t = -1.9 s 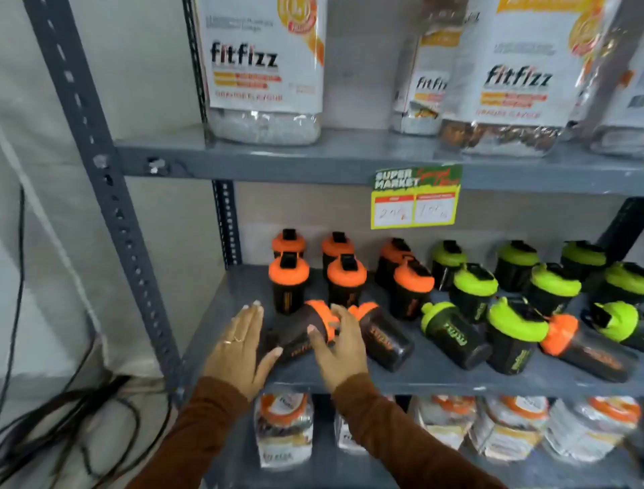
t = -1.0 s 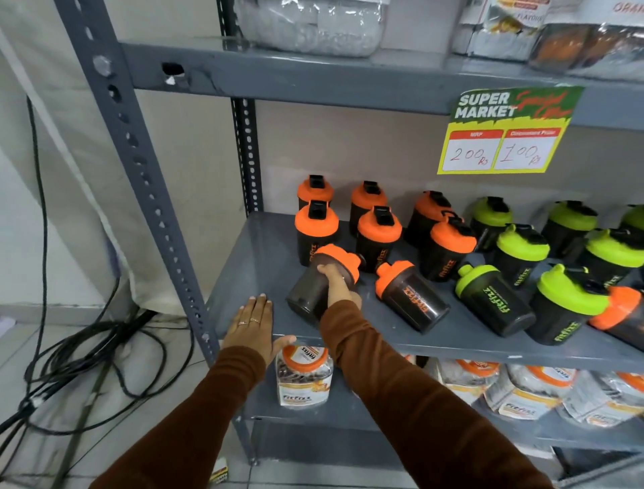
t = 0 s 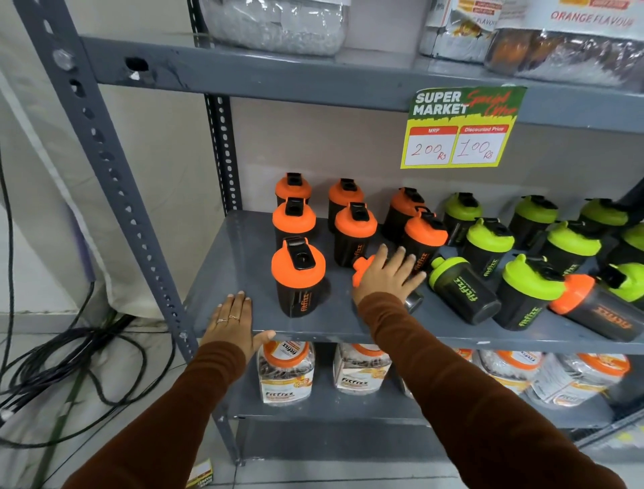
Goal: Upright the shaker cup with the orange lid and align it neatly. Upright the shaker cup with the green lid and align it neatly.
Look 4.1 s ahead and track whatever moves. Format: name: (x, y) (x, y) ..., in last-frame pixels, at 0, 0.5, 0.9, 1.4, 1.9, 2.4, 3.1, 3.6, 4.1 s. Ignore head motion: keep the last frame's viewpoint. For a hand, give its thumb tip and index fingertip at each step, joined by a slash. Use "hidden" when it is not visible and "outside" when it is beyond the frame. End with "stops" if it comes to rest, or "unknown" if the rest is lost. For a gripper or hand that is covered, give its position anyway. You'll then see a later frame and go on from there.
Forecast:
black shaker cup with orange lid: (386, 283) (369, 268) (370, 279) stops
black shaker cup with green lid: (464, 289) (464, 289) (464, 289) (458, 278) (470, 261) outside outside outside outside
black shaker cup with orange lid: (596, 307) (596, 307) (596, 307) (596, 307) (596, 307) (596, 307) (596, 307) (586, 299) (614, 278)
left hand: (272, 326)/(247, 292) (272, 325)/(247, 292) (308, 356)/(288, 347) (422, 346)/(402, 319) (427, 334)/(393, 346) (468, 336)/(442, 305) stops
right hand: (365, 277)/(389, 247) (345, 286)/(391, 260) (353, 309)/(398, 273) (445, 287)/(469, 244) (450, 282)/(491, 233) (632, 243)/outside (621, 285)/outside (581, 303)/(602, 262) (602, 300)/outside

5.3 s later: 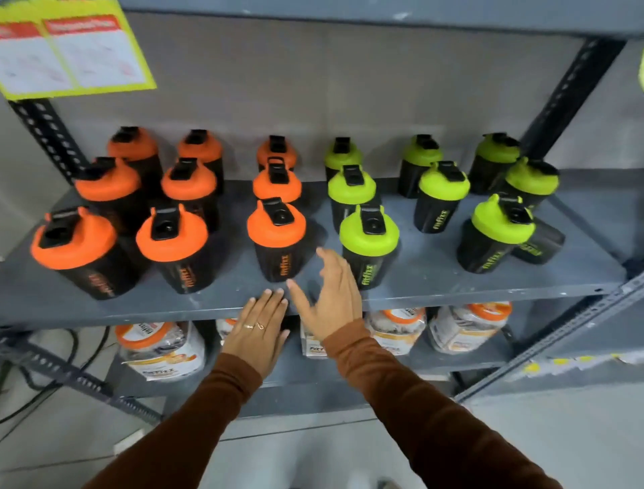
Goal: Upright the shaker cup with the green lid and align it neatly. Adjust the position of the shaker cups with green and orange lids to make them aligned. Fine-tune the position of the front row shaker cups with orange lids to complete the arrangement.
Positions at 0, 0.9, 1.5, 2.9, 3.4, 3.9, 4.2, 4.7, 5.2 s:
black shaker cup with green lid: (495, 234) (495, 234) (495, 234) (468, 244) stops
black shaker cup with green lid: (535, 241) (515, 226) (557, 233) (562, 239) (567, 241) (576, 241) stops
left hand: (284, 318)/(276, 305) (454, 290)/(433, 258) (507, 268)/(455, 237) (479, 283)/(444, 259) (478, 282)/(441, 259) (478, 287)/(431, 246) (424, 296)/(407, 291) (294, 282)/(237, 253) (288, 277)/(251, 243)
right hand: (290, 276)/(318, 246) (528, 259)/(543, 219) (537, 260)/(578, 234) (541, 281)/(568, 241) (543, 281)/(567, 242) (545, 282)/(589, 262) (473, 307)/(471, 299) (334, 278)/(386, 245) (341, 280)/(384, 248)

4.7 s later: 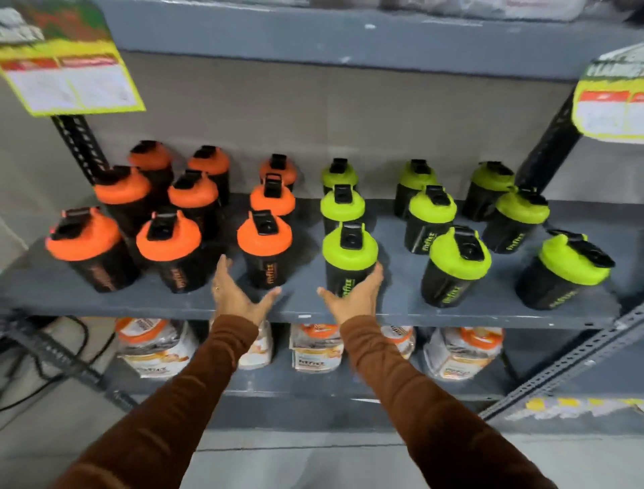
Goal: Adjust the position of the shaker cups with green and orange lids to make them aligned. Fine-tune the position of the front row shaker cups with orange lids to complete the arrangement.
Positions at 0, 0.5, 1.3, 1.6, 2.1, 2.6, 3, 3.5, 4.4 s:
black shaker cup with orange lid: (93, 250) (93, 250) (93, 250) (93, 250) (147, 256) (154, 257) (156, 261) stops
black shaker cup with orange lid: (173, 251) (173, 251) (173, 251) (173, 251) (177, 250) (184, 254) (186, 257) stops
left hand: (278, 290)/(228, 259) (274, 285)/(244, 251) (270, 298)/(246, 257) (251, 288)/(230, 261) (136, 280)/(72, 261) (117, 287)/(74, 254) (111, 300)/(63, 252) (107, 296)/(67, 255) (108, 298)/(71, 259)
right hand: (316, 290)/(370, 263) (324, 292)/(367, 265) (323, 294)/(369, 265) (282, 302)/(325, 282) (159, 286)/(218, 242) (163, 287)/(215, 244) (168, 297)/(215, 248) (165, 301)/(211, 256) (166, 301)/(210, 258)

